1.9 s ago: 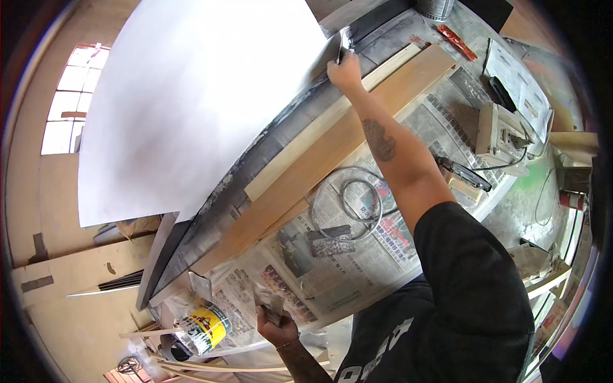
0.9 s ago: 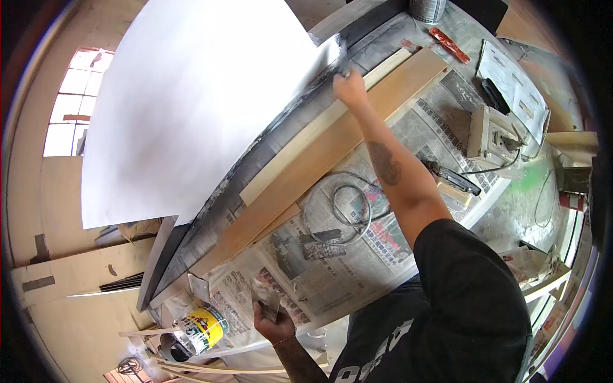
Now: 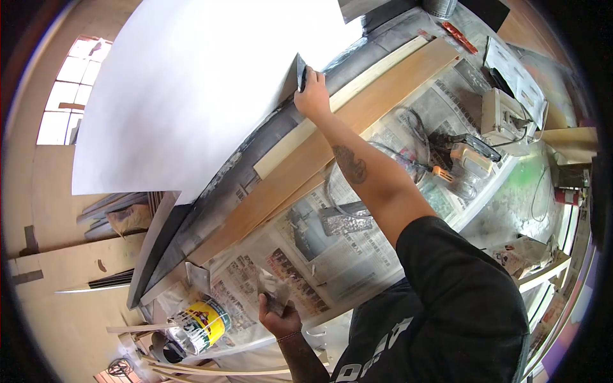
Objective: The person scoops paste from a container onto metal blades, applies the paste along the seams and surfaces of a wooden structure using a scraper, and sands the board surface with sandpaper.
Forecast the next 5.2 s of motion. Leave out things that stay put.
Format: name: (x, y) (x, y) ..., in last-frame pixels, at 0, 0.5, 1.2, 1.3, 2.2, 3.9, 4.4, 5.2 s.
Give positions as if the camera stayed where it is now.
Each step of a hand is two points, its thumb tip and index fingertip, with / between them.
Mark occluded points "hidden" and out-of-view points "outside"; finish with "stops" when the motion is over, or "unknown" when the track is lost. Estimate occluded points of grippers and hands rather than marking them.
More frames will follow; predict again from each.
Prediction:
dark metal scraper with paste-smeared edge: (301, 74) (260, 111) (323, 240) (342, 131) (285, 161) (297, 348) (267, 364) (190, 215)
wide metal blade with a blob of white paste: (273, 290) (258, 297) (220, 300) (223, 292) (287, 289) (249, 361) (263, 364) (263, 315)
left hand: (258, 295)/(264, 285) (245, 301)/(249, 289) (231, 296)/(231, 279) (211, 302)/(215, 288) (274, 283)/(276, 270) (246, 366)/(242, 355) (246, 366)/(248, 350) (263, 319)/(257, 313)
right hand: (300, 86)/(310, 64) (262, 123)/(272, 99) (336, 233)/(310, 223) (346, 151)/(334, 117) (318, 186)/(292, 157) (324, 353)/(296, 353) (292, 368)/(274, 374) (204, 214)/(196, 217)

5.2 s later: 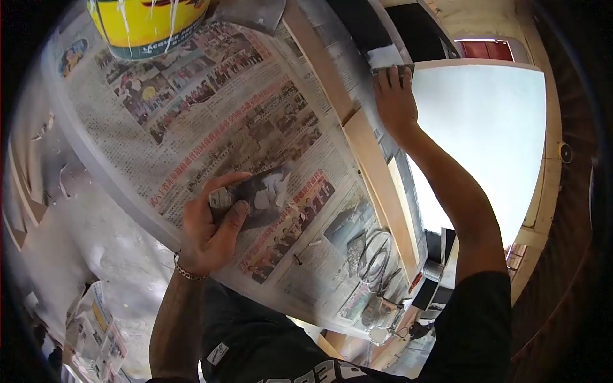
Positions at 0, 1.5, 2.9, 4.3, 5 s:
dark metal scraper with paste-smeared edge: (393, 73) (404, 92) (407, 115) (392, 72) (404, 103)
wide metal blade with a blob of white paste: (257, 197) (257, 193) (251, 196) (250, 207) (247, 211)
left hand: (241, 198)/(243, 174) (240, 194)/(240, 165) (237, 196)/(233, 169) (228, 202)/(227, 175) (225, 208)/(225, 181)
right hand: (384, 92)/(381, 73) (395, 104)/(394, 90) (402, 132)/(400, 116) (387, 91)/(381, 73) (396, 118)/(396, 102)

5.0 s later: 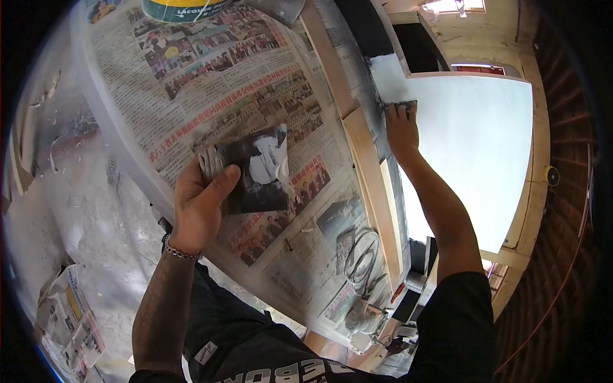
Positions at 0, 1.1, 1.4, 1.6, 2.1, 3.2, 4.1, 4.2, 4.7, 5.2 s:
dark metal scraper with paste-smeared edge: (400, 108) (411, 243) (394, 242) (422, 170) (403, 109) (406, 120) (405, 129) (405, 133) (421, 229) (401, 318)
wide metal blade with a blob of white paste: (252, 172) (351, 232) (351, 239) (295, 204) (286, 202) (288, 201) (284, 202) (284, 202) (306, 216) (395, 297)
left hand: (232, 164)/(232, 142) (348, 212)/(350, 193) (339, 220)/(343, 201) (286, 195)/(283, 173) (271, 201)/(270, 177) (272, 200)/(273, 176) (271, 199)/(271, 175) (272, 197)/(271, 173) (288, 213)/(292, 192) (393, 297)/(399, 281)
right hand: (392, 121)/(392, 106) (405, 267)/(410, 253) (401, 260)/(392, 257) (426, 179)/(413, 166) (396, 122)/(392, 106) (394, 129)/(395, 116) (396, 141)/(396, 129) (397, 145)/(398, 132) (421, 244)/(424, 228) (394, 329)/(403, 319)

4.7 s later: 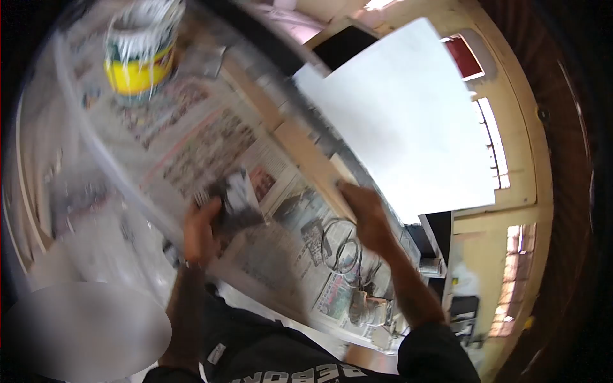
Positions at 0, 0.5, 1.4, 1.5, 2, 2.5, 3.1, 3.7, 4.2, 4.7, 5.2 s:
dark metal scraper with paste-smeared edge: (345, 189) (366, 284) (361, 297) (352, 321) (343, 315) (385, 273) (416, 220) (435, 214) (427, 215) (462, 211) (450, 215)
wide metal blade with a blob of white paste: (233, 199) (318, 247) (237, 286) (237, 266) (250, 233) (366, 211) (306, 252) (309, 264) (313, 272) (324, 270) (307, 270)
left hand: (215, 197)/(220, 185) (297, 239)/(306, 227) (237, 262)/(252, 255) (227, 242)/(247, 245) (235, 197)/(262, 185) (372, 206)/(376, 191) (318, 247)/(308, 227) (323, 260)/(310, 239) (326, 266)/(315, 248) (337, 268)/(325, 247) (319, 269)/(306, 247)
right hand: (357, 204)/(343, 185) (367, 299)/(368, 285) (367, 313)/(361, 292) (332, 343)/(362, 317) (334, 342)/(351, 321) (380, 285)/(385, 268) (418, 221)/(417, 219) (434, 215)/(432, 216) (431, 211)/(427, 211) (461, 208)/(455, 217) (454, 211)/(450, 214)

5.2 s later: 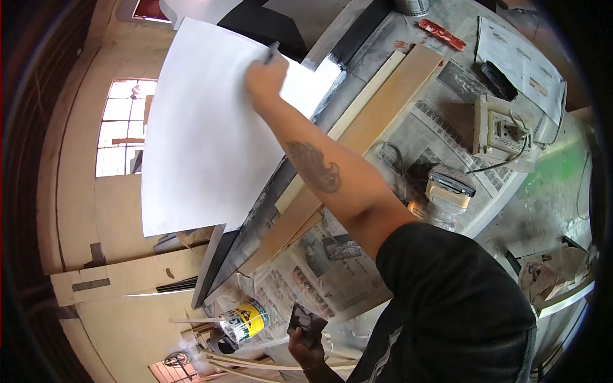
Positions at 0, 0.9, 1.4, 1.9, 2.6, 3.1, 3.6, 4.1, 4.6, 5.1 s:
dark metal scraper with paste-smeared edge: (271, 54) (333, 134) (297, 54) (350, 262) (319, 142) (219, 35) (216, 42) (244, 40) (281, 53) (202, 38)
wide metal blade with a blob of white paste: (306, 324) (259, 311) (296, 316) (284, 290) (317, 265) (324, 286) (324, 283) stops
left hand: (298, 328)/(298, 315) (250, 319)/(249, 301) (286, 325)/(286, 316) (281, 298)/(279, 284) (310, 276)/(308, 260) (313, 290)/(313, 277) (314, 285)/(314, 274) stops
right hand: (258, 61)/(273, 48) (341, 140)/(320, 124) (305, 46)/(301, 49) (376, 271)/(351, 262) (348, 150)/(332, 138) (242, 36)/(208, 42) (225, 33)/(193, 38) (267, 44)/(239, 50) (298, 60)/(271, 60) (223, 34)/(189, 39)

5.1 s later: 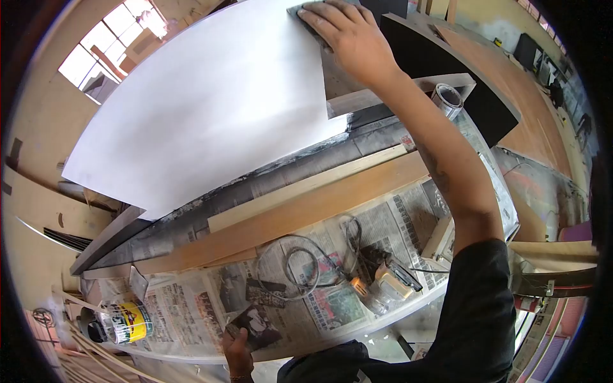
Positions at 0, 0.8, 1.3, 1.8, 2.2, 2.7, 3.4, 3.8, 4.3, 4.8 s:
dark metal scraper with paste-smeared edge: (312, 19) (321, 14) (317, 119) (353, 140) (346, 17) (237, 366) (346, 24) (256, 292) outside outside
wide metal blade with a blob of white paste: (254, 327) (250, 328) (252, 318) (209, 313) (246, 338) (256, 343) (220, 362) (225, 359) outside outside
left hand: (243, 327)/(244, 316) (240, 328)/(239, 313) (232, 307)/(243, 294) (193, 321)/(200, 308) (228, 342)/(235, 331) (234, 337)/(244, 331) (211, 370)/(212, 359) (213, 366)/(217, 357) outside outside
right hand: (331, 36)/(304, 8) (345, 33)/(320, 3) (347, 154)/(316, 117) (362, 152)/(350, 130) (358, 0)/outside (280, 375)/outside (362, 11)/(356, 15) (302, 328)/(273, 286) outside outside

